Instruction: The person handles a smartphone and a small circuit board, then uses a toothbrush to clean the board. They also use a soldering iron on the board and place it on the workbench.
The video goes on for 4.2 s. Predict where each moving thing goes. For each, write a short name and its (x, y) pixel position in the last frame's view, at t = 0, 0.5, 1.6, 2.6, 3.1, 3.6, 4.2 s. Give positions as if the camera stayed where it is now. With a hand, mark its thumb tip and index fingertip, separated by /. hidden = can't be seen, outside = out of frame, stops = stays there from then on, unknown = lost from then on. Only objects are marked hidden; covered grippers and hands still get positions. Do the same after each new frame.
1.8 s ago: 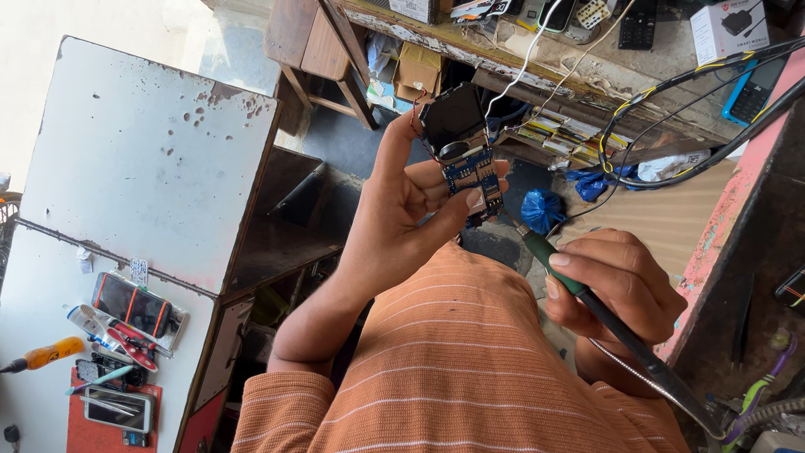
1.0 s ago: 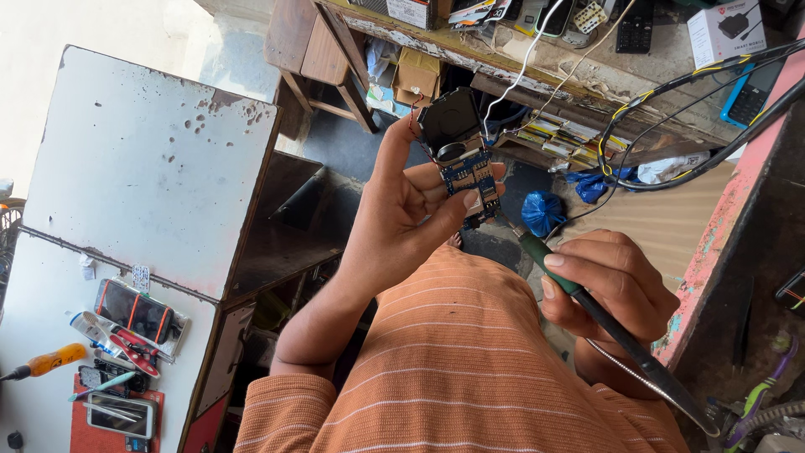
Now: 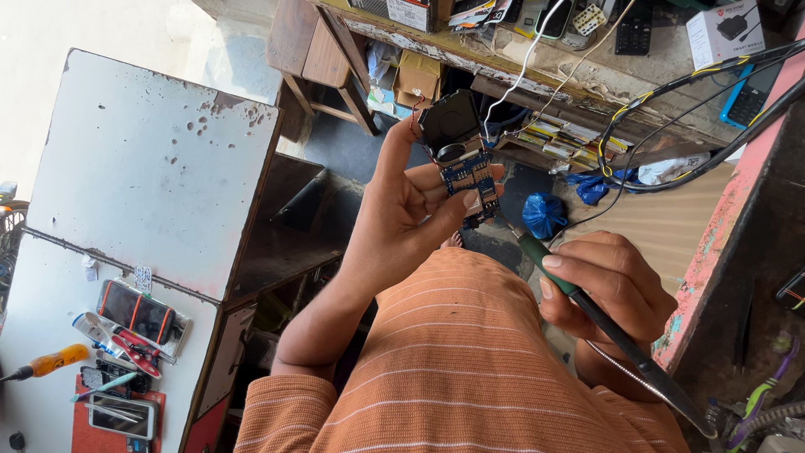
small phone circuit board with screen: (463, 157) (463, 158) (395, 191) (348, 219) (325, 227) (249, 286) (202, 331)
green and black soldering iron: (553, 268) (554, 269) outside outside hidden hidden (418, 200)
left hand: (467, 196)/(444, 118) (469, 197)/(446, 118) (401, 214)/(378, 169) (360, 232)/(342, 204) (331, 239)/(299, 210) (255, 301)/(232, 272) (207, 342)/(186, 316)
right hand: (538, 278)/(555, 255) (537, 281)/(555, 256) outside outside unknown

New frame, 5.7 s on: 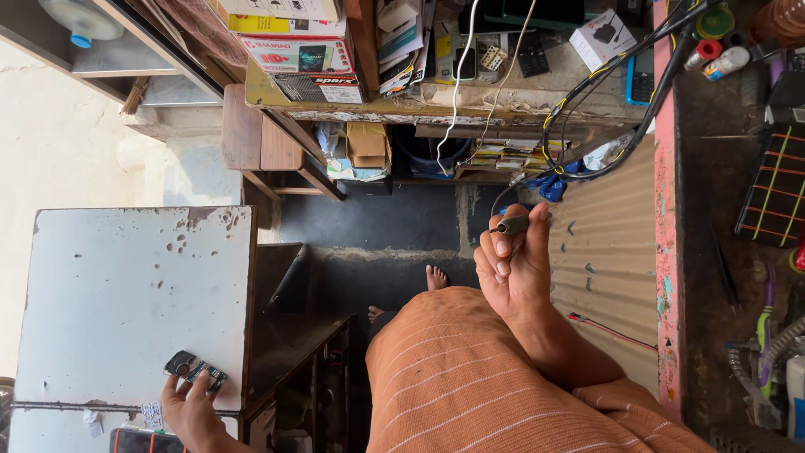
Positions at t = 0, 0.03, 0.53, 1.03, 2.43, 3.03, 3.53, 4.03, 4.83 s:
small phone circuit board with screen: (196, 371) (196, 371) hidden hidden hidden (197, 346) stops
green and black soldering iron: (513, 225) (513, 223) (498, 222) (492, 241) (407, 212) (334, 267) (296, 321) (283, 340) (307, 328)
metal tweezers: outside outside outside outside outside outside outside outside (371, 353)
right hand: (547, 209)/(511, 234) (547, 207)/(511, 232) (529, 211)/(501, 229) (520, 238)/(494, 255) (579, 331)/(563, 320) (444, 204)/(435, 207) outside outside (388, 345)/(376, 337)

